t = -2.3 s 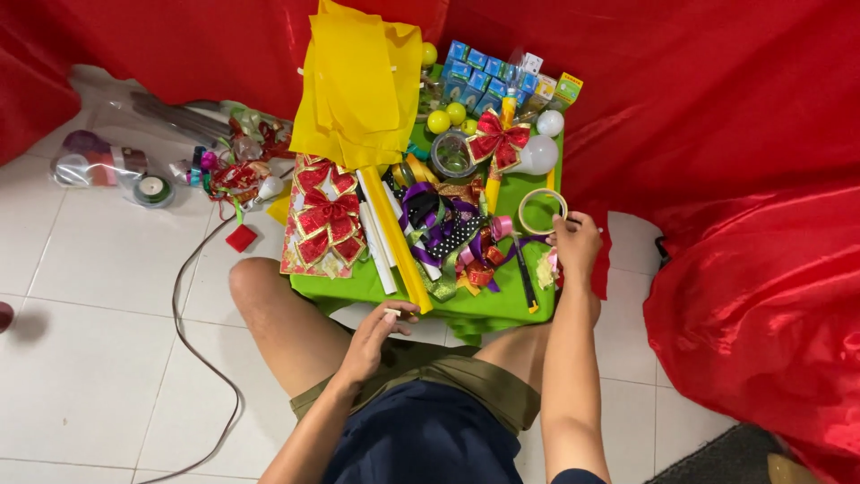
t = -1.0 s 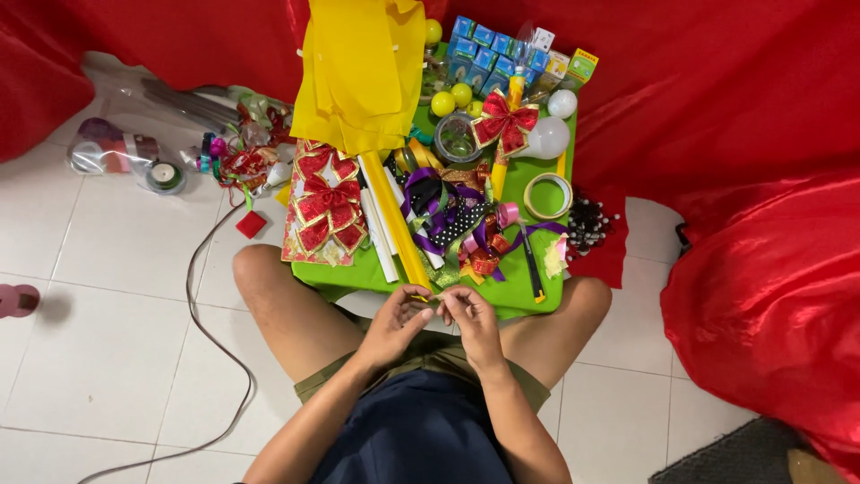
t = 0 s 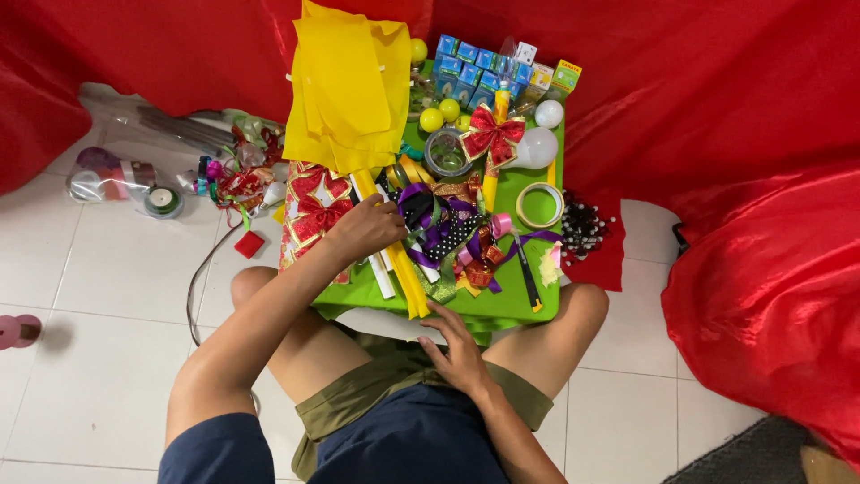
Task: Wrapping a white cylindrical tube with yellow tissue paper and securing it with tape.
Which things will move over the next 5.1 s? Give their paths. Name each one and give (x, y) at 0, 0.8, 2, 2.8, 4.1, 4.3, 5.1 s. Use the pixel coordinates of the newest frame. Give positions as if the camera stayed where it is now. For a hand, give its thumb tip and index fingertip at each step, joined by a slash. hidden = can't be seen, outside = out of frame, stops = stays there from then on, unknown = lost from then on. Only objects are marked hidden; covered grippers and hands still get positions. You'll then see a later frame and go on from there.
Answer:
tube wrapped in yellow tissue paper: (390, 243) (393, 244) (472, 312) (446, 325) (436, 343) (436, 341) (432, 334)
small piece of masking tape: (421, 339) (434, 336) (478, 351) (465, 338) (442, 331) (442, 329) hidden
left hand: (384, 234)/(400, 238) (388, 229)/(389, 234) (438, 329)/(431, 324) (445, 337)/(448, 313) (445, 348)/(442, 323) (444, 347)/(441, 321) (437, 343)/(432, 317)
right hand: (421, 337)/(420, 324) (432, 334)/(429, 323) (491, 354)/(476, 311) (477, 340)/(474, 314) (450, 340)/(440, 331) (452, 345)/(437, 329) (432, 338)/(424, 315)

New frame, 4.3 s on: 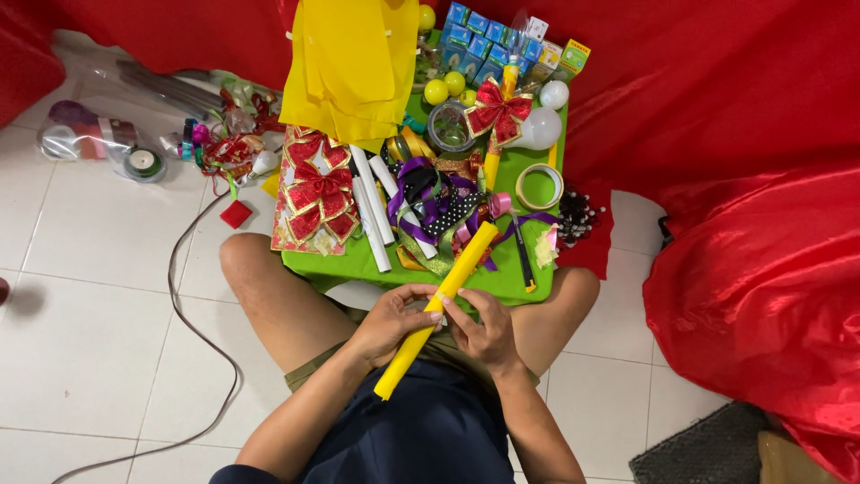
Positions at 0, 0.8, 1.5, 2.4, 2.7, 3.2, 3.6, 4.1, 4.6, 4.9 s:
tube wrapped in yellow tissue paper: (437, 311) (432, 304) (421, 277) (406, 307) (406, 298) (403, 283) (413, 278) (406, 269) (412, 277) (408, 283)
small piece of masking tape: (443, 298) hidden hidden hidden hidden hidden (406, 272) (392, 268) (401, 276) (398, 282)
left hand: (444, 317)/(441, 293) (436, 314)/(431, 288) (421, 279)/(414, 257) (372, 261)/(373, 242) (366, 263)/(353, 250) (356, 253)/(337, 236) (370, 263)/(371, 248) (356, 273)/(353, 256) (365, 286)/(358, 259) (367, 296)/(365, 266)
right hand: (453, 315)/(439, 298) (431, 308)/(424, 285) (432, 329)/(425, 312) (425, 342)/(408, 343) (423, 339)/(416, 327) (441, 327)/(442, 306) (467, 307)/(474, 275) (478, 281)/(488, 260) (472, 288)/(481, 269) (473, 287)/(479, 269)

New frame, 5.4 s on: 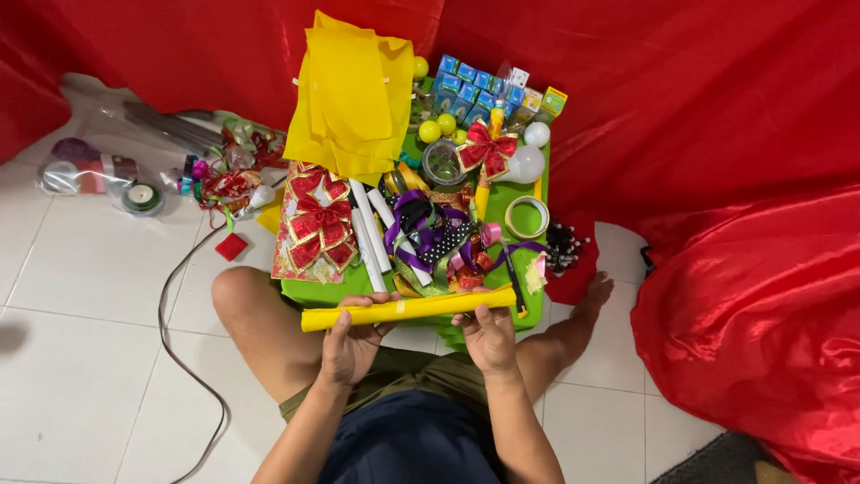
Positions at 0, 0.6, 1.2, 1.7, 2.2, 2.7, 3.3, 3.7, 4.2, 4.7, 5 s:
tube wrapped in yellow tissue paper: (408, 309) (415, 305) (450, 297) (450, 302) (436, 301) (437, 301) (439, 301) (440, 302) (439, 302) (445, 291) (438, 291)
small piece of masking tape: (400, 308) (408, 306) (449, 296) (447, 299) (432, 298) (432, 298) (437, 298) (436, 299) (434, 299) (445, 291) (437, 290)
left hand: (345, 313)/(367, 306) (364, 314)/(376, 313) (384, 308)/(380, 291) (378, 303)/(375, 298) (365, 299)/(363, 285) (360, 292)/(364, 283) (371, 302)/(369, 279) (364, 297)/(368, 285) (363, 296)/(366, 288) (362, 290)/(345, 266) (380, 290)/(364, 280)
right hand: (481, 306)/(476, 291) (479, 312)/(496, 293) (502, 297)/(498, 290) (507, 304)/(500, 293) (492, 304)/(484, 297) (493, 303)/(481, 296) (498, 301)/(487, 297) (498, 302)/(487, 297) (495, 301)/(484, 296) (502, 303)/(495, 301) (489, 314)/(489, 305)

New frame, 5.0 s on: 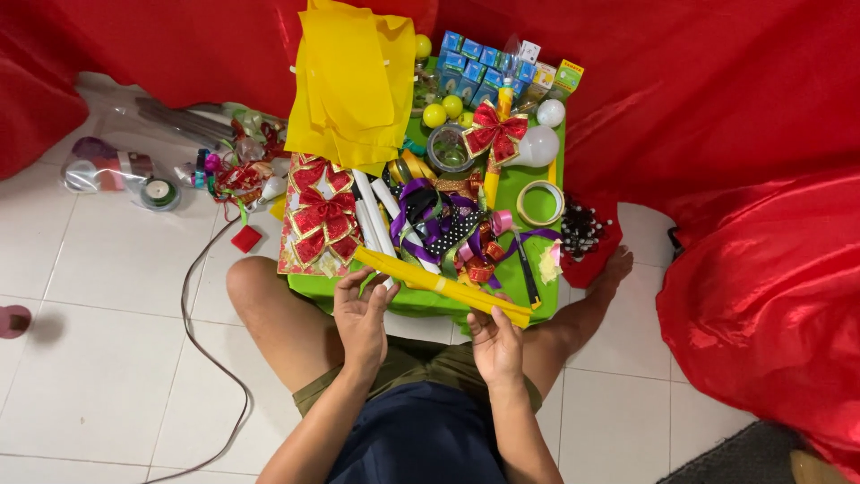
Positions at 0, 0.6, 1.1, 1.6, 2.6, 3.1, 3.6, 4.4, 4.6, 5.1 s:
tube wrapped in yellow tissue paper: (442, 285) (430, 321) (439, 350) (430, 334) (443, 334) (441, 333) (448, 316) (457, 320) (455, 319) (463, 323)
left hand: (381, 286)/(364, 276) (381, 291)/(367, 274) (413, 312)/(411, 285) (410, 306)/(402, 284) (428, 316)/(418, 294) (424, 318)/(411, 299) (425, 300)/(411, 276) (431, 299)/(423, 299) (433, 301)/(421, 295) (418, 302)/(409, 304)
right hand: (496, 307)/(496, 298) (576, 363)/(500, 314) (448, 368)/(420, 348) (428, 353)/(417, 324) (442, 351)/(429, 321) (439, 352)/(428, 323) (447, 329)/(451, 301) (459, 331)/(456, 303) stops

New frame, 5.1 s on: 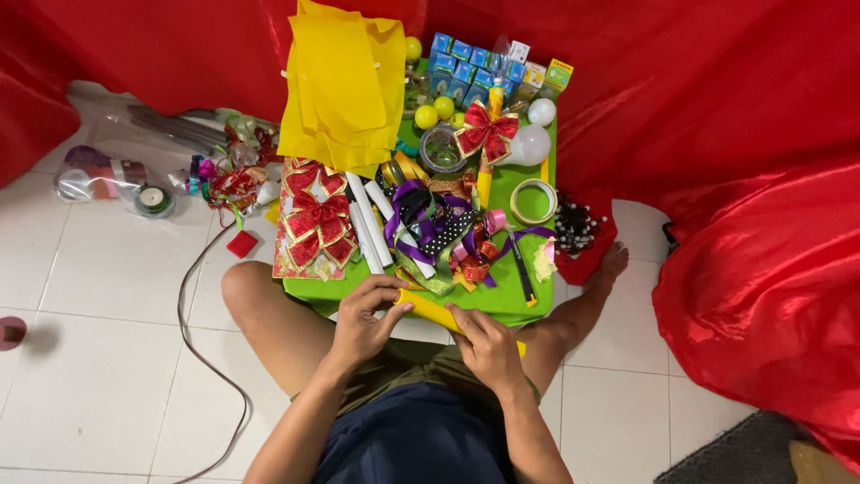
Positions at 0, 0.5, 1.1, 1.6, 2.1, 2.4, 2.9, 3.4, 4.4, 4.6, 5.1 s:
tube wrapped in yellow tissue paper: (457, 321) (444, 331) (419, 309) (442, 318) (430, 320) (431, 321) (423, 326) (423, 329) (430, 313) stops
left hand: (412, 302)/(403, 303) (408, 343)/(409, 303) (414, 338)/(424, 340) (437, 346)/(444, 317) (422, 336)/(445, 315) (424, 337)/(447, 312) (423, 339)/(442, 317) (422, 342)/(441, 318) (432, 331)/(437, 302) stops
right hand: (454, 330)/(447, 305) (435, 328)/(423, 323) (465, 301)/(479, 270) (441, 306)/(461, 284) (445, 310)/(468, 280) (442, 310)/(466, 280) (438, 308)/(447, 286) (435, 312)/(446, 293) (445, 294)/(462, 278) (444, 296)/(460, 276) (443, 298)/(467, 281)

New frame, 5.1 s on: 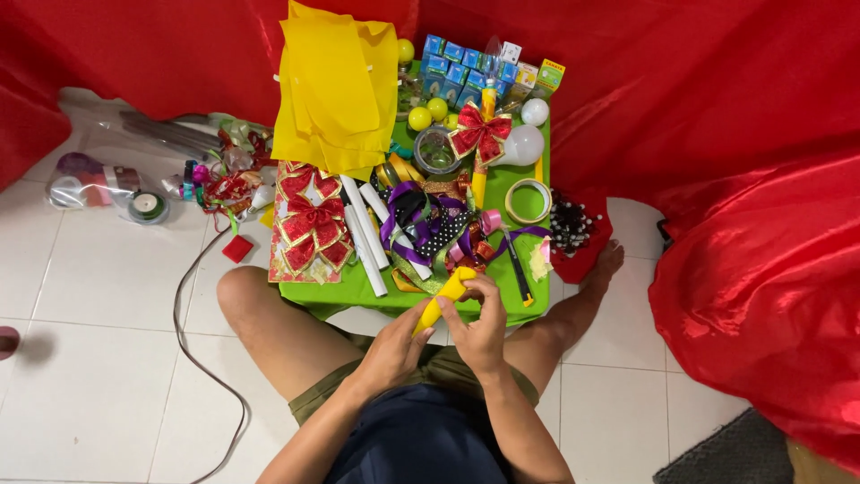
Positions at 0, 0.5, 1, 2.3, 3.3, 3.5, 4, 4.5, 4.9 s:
tube wrapped in yellow tissue paper: (427, 320) (428, 321) (427, 329) (435, 335) (459, 312) (459, 313) (464, 310) (451, 323) (460, 320)
left hand: (431, 329)/(434, 298) (431, 330)/(436, 299) (432, 335)/(438, 305) (433, 343)/(450, 315) (418, 339)/(436, 318) (415, 338)/(434, 319) (416, 331)/(434, 312) (407, 342)/(422, 324) (415, 335)/(433, 320)
right hand: (443, 300)/(467, 283) (445, 303)/(467, 281) (445, 302)/(463, 303) (450, 316)/(463, 312) (501, 295)/(524, 276) (496, 298)/(512, 285) (502, 305)/(519, 293) (497, 316)/(499, 309) (516, 307)/(513, 320)

